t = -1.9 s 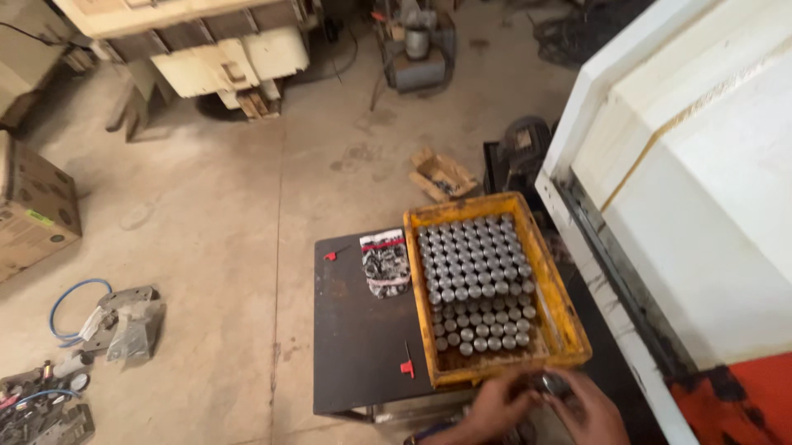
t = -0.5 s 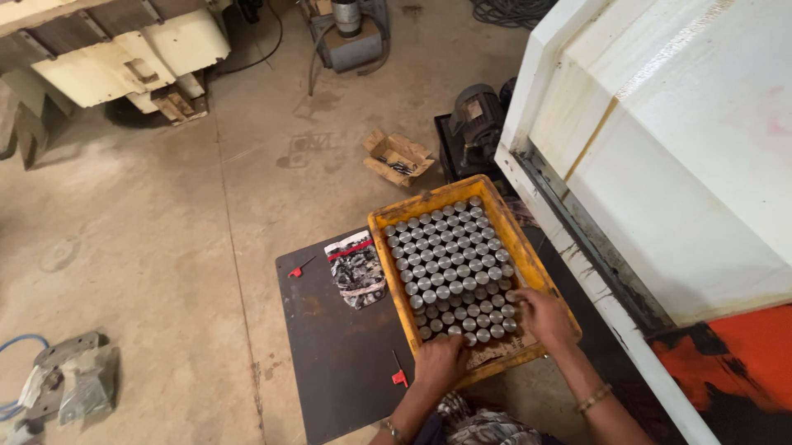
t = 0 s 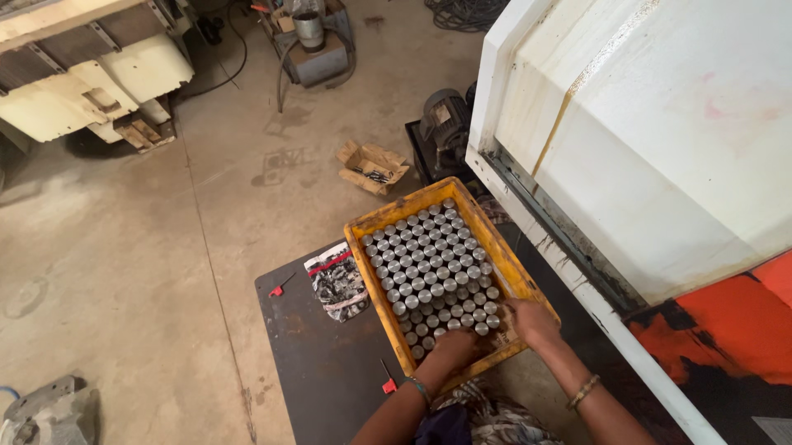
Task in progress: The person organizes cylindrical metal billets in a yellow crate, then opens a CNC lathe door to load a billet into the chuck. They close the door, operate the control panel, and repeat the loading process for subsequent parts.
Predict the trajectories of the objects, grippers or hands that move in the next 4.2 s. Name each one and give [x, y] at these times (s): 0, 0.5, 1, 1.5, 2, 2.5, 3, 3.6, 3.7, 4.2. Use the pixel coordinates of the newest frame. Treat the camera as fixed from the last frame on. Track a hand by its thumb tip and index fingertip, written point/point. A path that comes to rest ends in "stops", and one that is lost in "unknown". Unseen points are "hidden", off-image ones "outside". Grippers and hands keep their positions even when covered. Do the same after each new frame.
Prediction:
left hand: [476, 349]/[473, 344] [428, 354]/[432, 349] [405, 354]/[391, 326] [404, 354]/[391, 323] [403, 355]/[396, 323] [408, 353]/[403, 325] [410, 354]/[407, 328] [424, 342]/[429, 320] [438, 330]/[447, 317] [477, 310]/[482, 303]
right hand: [516, 315]/[508, 302] [488, 315]/[501, 317] [481, 312]/[500, 313] [486, 307]/[496, 306] [503, 303]/[505, 305] [485, 313]/[493, 309] [488, 314]/[494, 317] [503, 319]/[504, 317] [509, 318]/[511, 316] [509, 304]/[512, 299]

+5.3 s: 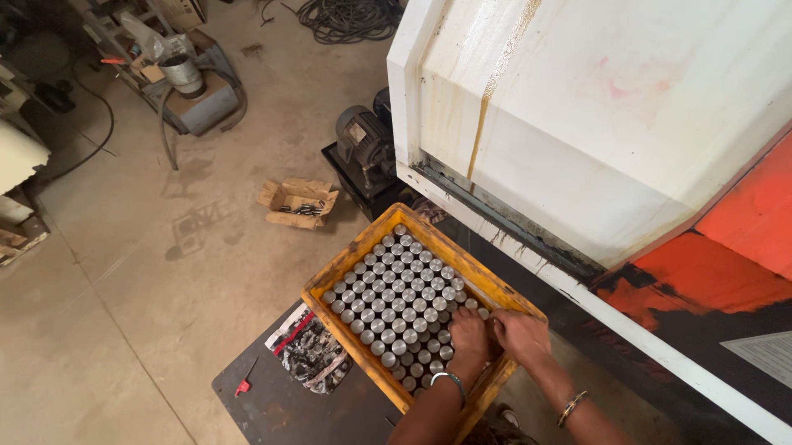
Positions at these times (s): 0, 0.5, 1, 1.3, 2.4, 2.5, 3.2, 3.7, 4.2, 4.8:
left hand: [478, 324]/[472, 314] [462, 329]/[462, 321] [447, 379]/[446, 370] [448, 380]/[446, 372] [439, 367]/[439, 360] stops
right hand: [497, 323]/[494, 317] [492, 330]/[497, 325] [481, 329]/[479, 312] [485, 322]/[478, 308] [485, 351]/[480, 339] [486, 351]/[481, 341] [465, 345]/[478, 334] [465, 343]/[473, 331] [472, 341]/[476, 327] [462, 346]/[480, 336]

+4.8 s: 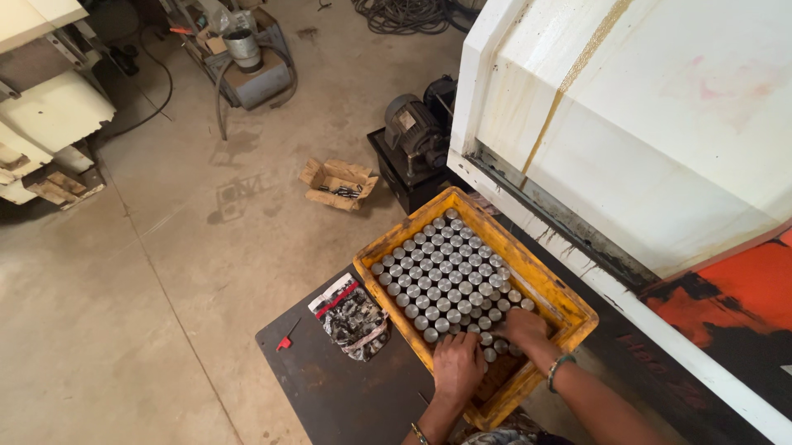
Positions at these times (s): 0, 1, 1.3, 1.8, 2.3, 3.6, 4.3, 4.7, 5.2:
steel cylindrical billet: hidden hidden hidden hidden hidden hidden [526, 349] [520, 339] [511, 327]
left hand: [477, 347]/[476, 344] [461, 344]/[465, 326] [455, 342]/[459, 323] [452, 341]/[455, 320] [453, 342]/[455, 321] stops
right hand: [494, 336]/[512, 329] [513, 332]/[519, 322] [525, 346]/[522, 334] [490, 341]/[498, 334] [496, 339]/[498, 332] [506, 333]/[503, 325] [522, 339]/[527, 329] [528, 357]/[525, 337] [517, 332]/[502, 314]

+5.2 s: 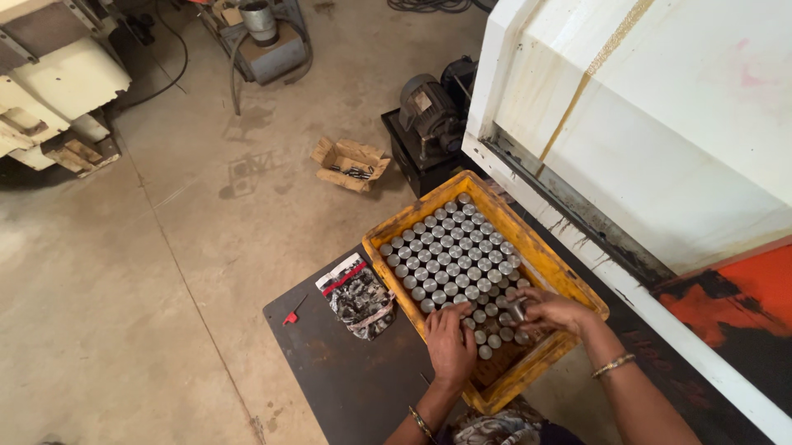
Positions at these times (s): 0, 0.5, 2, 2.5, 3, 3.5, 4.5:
steel cylindrical billet: [517, 311] [492, 306] hidden hidden hidden hidden hidden
right hand: [523, 317]/[509, 299] [502, 325]/[493, 305] [527, 334]/[532, 326] [543, 290]/[538, 283] [526, 279]/[523, 268] [544, 295]/[542, 293] [512, 344]/[516, 342]

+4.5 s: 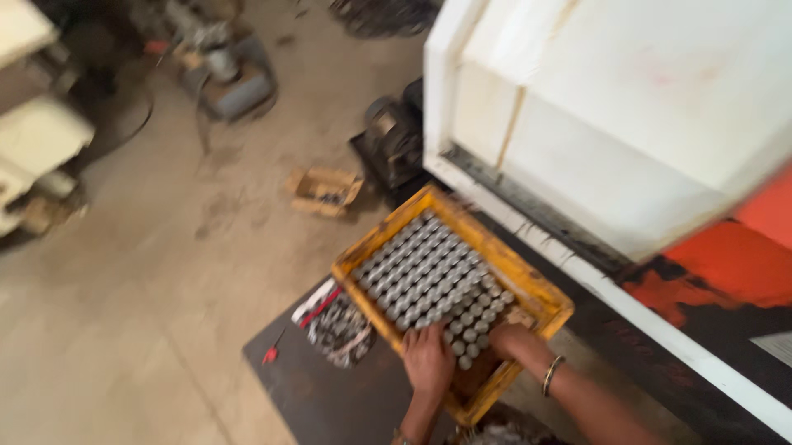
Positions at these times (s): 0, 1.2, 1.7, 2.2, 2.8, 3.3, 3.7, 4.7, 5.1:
red sliding lathe door with grid window: [724, 260] [724, 260] [724, 260] [724, 260] outside outside outside outside outside
left hand: [439, 341]/[441, 327] outside outside outside outside outside outside outside outside
right hand: [503, 351]/[506, 349] outside outside outside outside outside outside outside outside

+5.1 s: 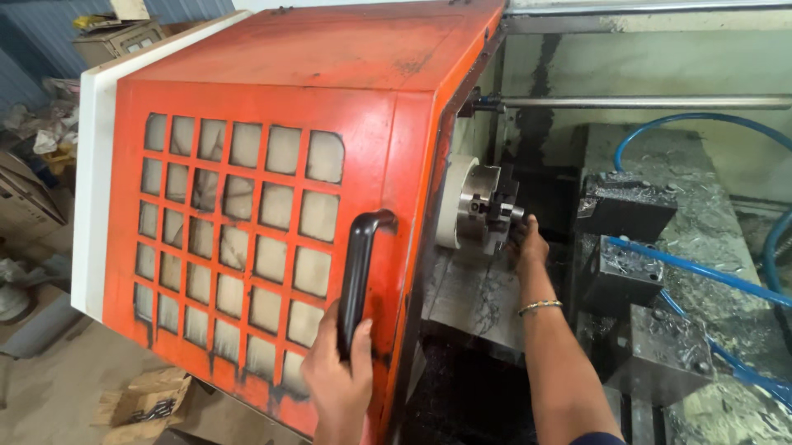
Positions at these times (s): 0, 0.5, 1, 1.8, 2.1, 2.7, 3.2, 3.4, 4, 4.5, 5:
steel cylindrical billet: [516, 234] [522, 233] [516, 229] [508, 216] stops
steel cylindrical billet: [515, 214] [532, 213] [528, 238] [528, 237] [531, 241] hidden hidden hidden hidden hidden [530, 243]
left hand: [365, 318]/[345, 299] [337, 313]/[315, 298] [331, 318]/[310, 305] [336, 319]/[314, 306] [335, 318]/[312, 303] [337, 316]/[311, 303] [339, 317]/[315, 302] [339, 318]/[315, 301] [332, 318]/[310, 302] [330, 319]/[307, 303] [336, 319]/[315, 303]

